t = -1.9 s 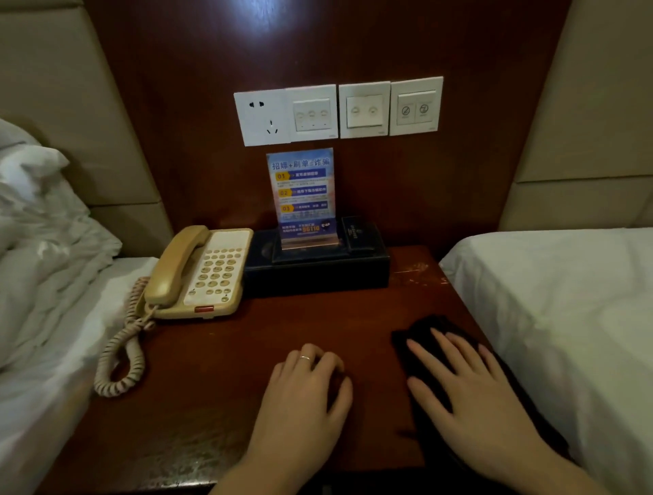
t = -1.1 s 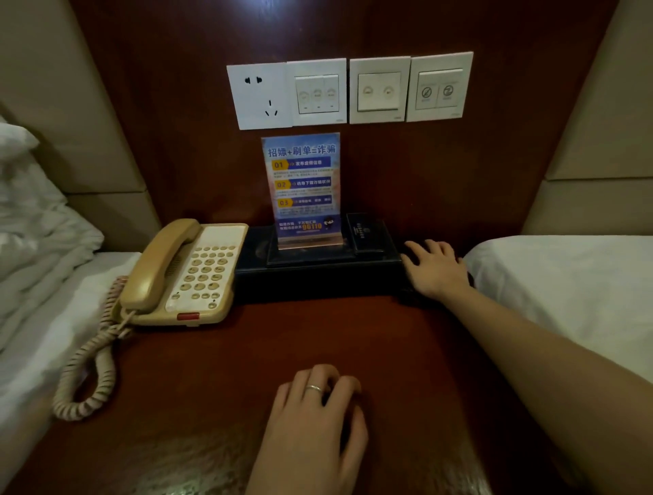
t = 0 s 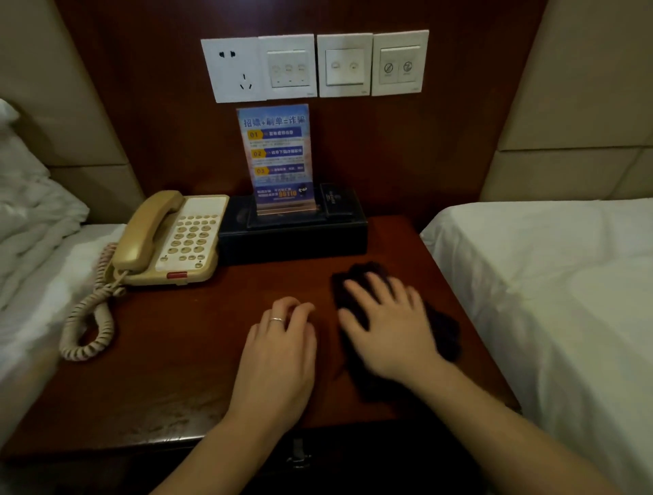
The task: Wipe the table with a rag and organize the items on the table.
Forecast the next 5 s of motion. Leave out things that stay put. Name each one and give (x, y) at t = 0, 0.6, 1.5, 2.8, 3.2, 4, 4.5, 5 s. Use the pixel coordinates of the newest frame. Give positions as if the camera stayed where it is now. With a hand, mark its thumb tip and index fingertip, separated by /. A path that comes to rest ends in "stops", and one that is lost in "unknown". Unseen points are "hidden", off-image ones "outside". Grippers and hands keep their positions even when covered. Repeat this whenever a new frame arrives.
black rag: (393, 332) (410, 326) (389, 328) (408, 378) (349, 352) (274, 263) (301, 263) (267, 352)
blue acrylic desktop sign: (279, 160) (279, 160) (303, 167) (409, 171) stops
black organizer box: (293, 229) (293, 229) (317, 235) (401, 250) stops
left hand: (311, 321)/(314, 298) (292, 228)/(265, 200) (320, 241)/(276, 200) (408, 273)/(363, 220) (246, 301)/(245, 279) (199, 304)/(213, 282) (198, 302)/(203, 275) (143, 246)/(109, 229)
right hand: (344, 308)/(348, 276) (365, 309)/(367, 270) (335, 309)/(332, 273) (323, 385)/(304, 342) (283, 352)/(283, 307) (227, 249)/(237, 231) (269, 251)/(284, 232) (209, 358)/(209, 316)

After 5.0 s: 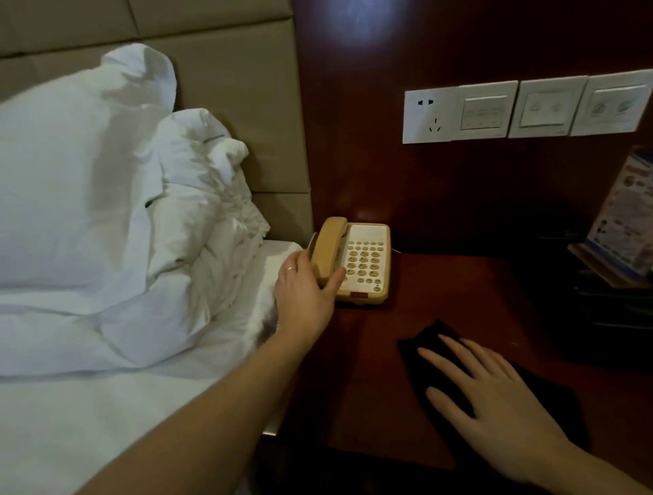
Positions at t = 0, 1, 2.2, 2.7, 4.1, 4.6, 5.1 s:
black rag: (490, 393) (479, 384) (412, 391) (358, 358) (341, 268) (334, 329) (357, 303)
beige corded telephone: (350, 261) (422, 271) (470, 271) (464, 270) stops
left hand: (342, 267)/(309, 248) (420, 269)/(385, 276) (404, 302)/(414, 316) (304, 308)/(312, 299) (291, 300)/(285, 275) (281, 296)/(281, 281) (285, 309)/(289, 297)
right hand: (427, 385)/(413, 342) (420, 396)/(407, 371) (345, 408)/(339, 376) (317, 336)/(325, 306) (308, 259)/(329, 245) (287, 342)/(302, 299) (322, 292)/(338, 273)

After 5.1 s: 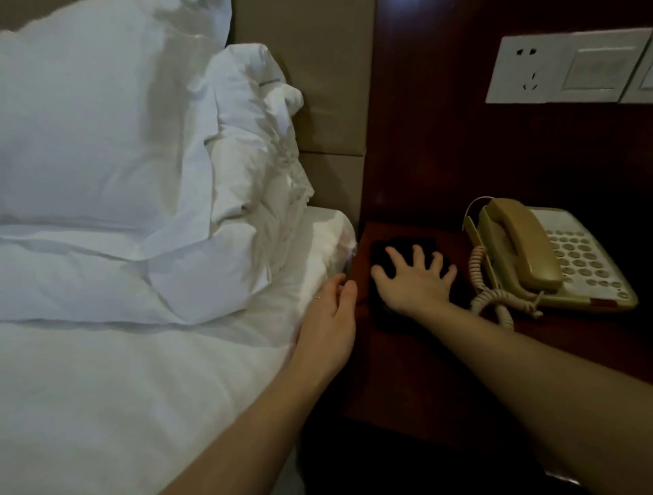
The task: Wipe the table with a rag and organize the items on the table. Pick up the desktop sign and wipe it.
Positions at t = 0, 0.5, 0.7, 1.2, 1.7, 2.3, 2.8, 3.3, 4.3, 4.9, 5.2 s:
black rag: (413, 281) (429, 255) (405, 299) (506, 398) outside outside outside outside outside (600, 369) (583, 346)
blue acrylic desktop sign: outside outside outside outside outside outside outside outside (511, 354) (516, 394) (529, 413)
left hand: (349, 277)/(347, 266) (354, 270)/(349, 259) (342, 274)/(343, 263) (417, 382)/(403, 348) (607, 408)/(567, 363) outside outside outside (542, 400)/(519, 364) (489, 321)/(541, 366) (507, 338)/(562, 397)
right hand: (376, 265)/(392, 246) (394, 242)/(416, 228) (364, 284)/(385, 259) (457, 385)/(446, 338) outside outside outside outside outside (580, 390)/(559, 352) (558, 348)/(540, 298)

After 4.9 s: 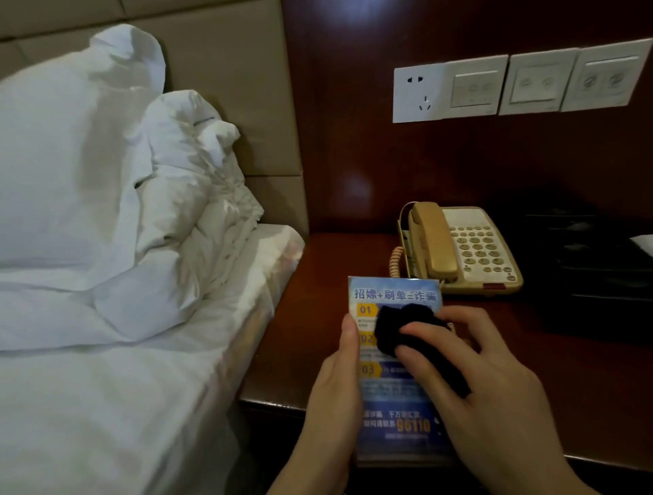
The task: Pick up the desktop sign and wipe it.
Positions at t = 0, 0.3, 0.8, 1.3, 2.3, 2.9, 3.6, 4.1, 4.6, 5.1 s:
black rag: (420, 339) (408, 323) (437, 315) (431, 319) (392, 334) (389, 343) (427, 324) (427, 346) (415, 360) (402, 360)
blue acrylic desktop sign: (400, 369) (406, 383) (398, 387) (402, 386) (375, 371) (369, 370) (375, 369) (365, 372) (365, 370) (384, 346)
left hand: (355, 311)/(396, 342) (365, 323)/(413, 365) (361, 329)/(407, 374) (367, 332)/(409, 381) (348, 319)/(389, 371) (346, 319)/(384, 369) (344, 318)/(381, 350) (334, 318)/(372, 355) (336, 315)/(370, 347) (342, 310)/(387, 336)
right hand: (402, 356)/(398, 329) (388, 326)/(384, 289) (409, 310)/(408, 280) (410, 314)/(407, 287) (367, 340)/(365, 310) (366, 351)/(364, 321) (403, 329)/(402, 299) (403, 353)/(395, 323) (394, 370)/(387, 337) (380, 365)/(378, 338)

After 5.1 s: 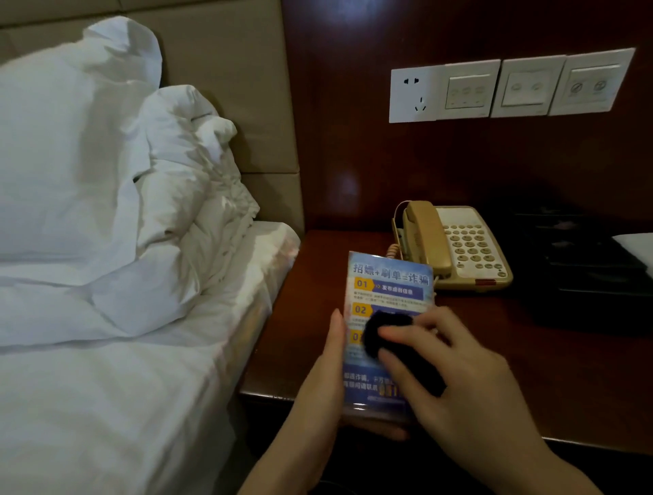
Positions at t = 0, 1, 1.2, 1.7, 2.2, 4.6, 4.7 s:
black rag: (403, 350) (380, 350) (400, 317) (400, 331) (389, 349) (369, 364) (395, 351)
blue acrylic desktop sign: (386, 337) (381, 337) (393, 335) (374, 325) (369, 324) hidden (347, 305)
left hand: (344, 303)/(387, 328) (340, 317)/(380, 343) (352, 315)/(402, 350) (341, 312)/(385, 340) (332, 309)/(376, 329) unknown
right hand: (382, 355)/(380, 330) (358, 360)/(354, 333) (374, 329)/(375, 302) (375, 341)/(376, 313) (367, 361)/(367, 330) (345, 370)/(344, 356) (368, 355)/(367, 342)

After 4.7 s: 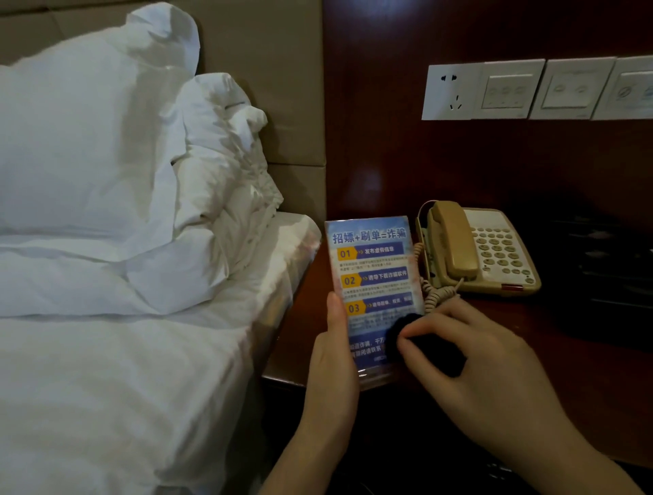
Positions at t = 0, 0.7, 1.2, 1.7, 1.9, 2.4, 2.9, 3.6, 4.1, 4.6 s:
black rag: (426, 347) (414, 356) (436, 344) (454, 334) (451, 334) (423, 343) (459, 328) (487, 328) (436, 338) (496, 370)
blue acrylic desktop sign: (377, 298) (379, 302) (367, 297) (361, 290) (360, 289) (390, 307) (388, 315) (418, 365) (375, 331) (407, 385)
left hand: (341, 297)/(390, 309) (346, 301)/(403, 317) (330, 297)/(384, 310) (323, 293)/(384, 313) (321, 288)/(378, 301) (354, 293)/(398, 322) (379, 313)/(398, 320) (423, 344)/(429, 350) (381, 315)/(385, 316) (414, 366)/(420, 367)
right hand: (400, 348)/(398, 337) (389, 353)/(383, 351) (416, 339)/(408, 334) (431, 331)/(419, 319) (428, 334)/(417, 323) (396, 343)/(392, 329) (436, 312)/(438, 290) (457, 286)/(447, 294) (409, 326)/(399, 322) (459, 317)/(446, 312)

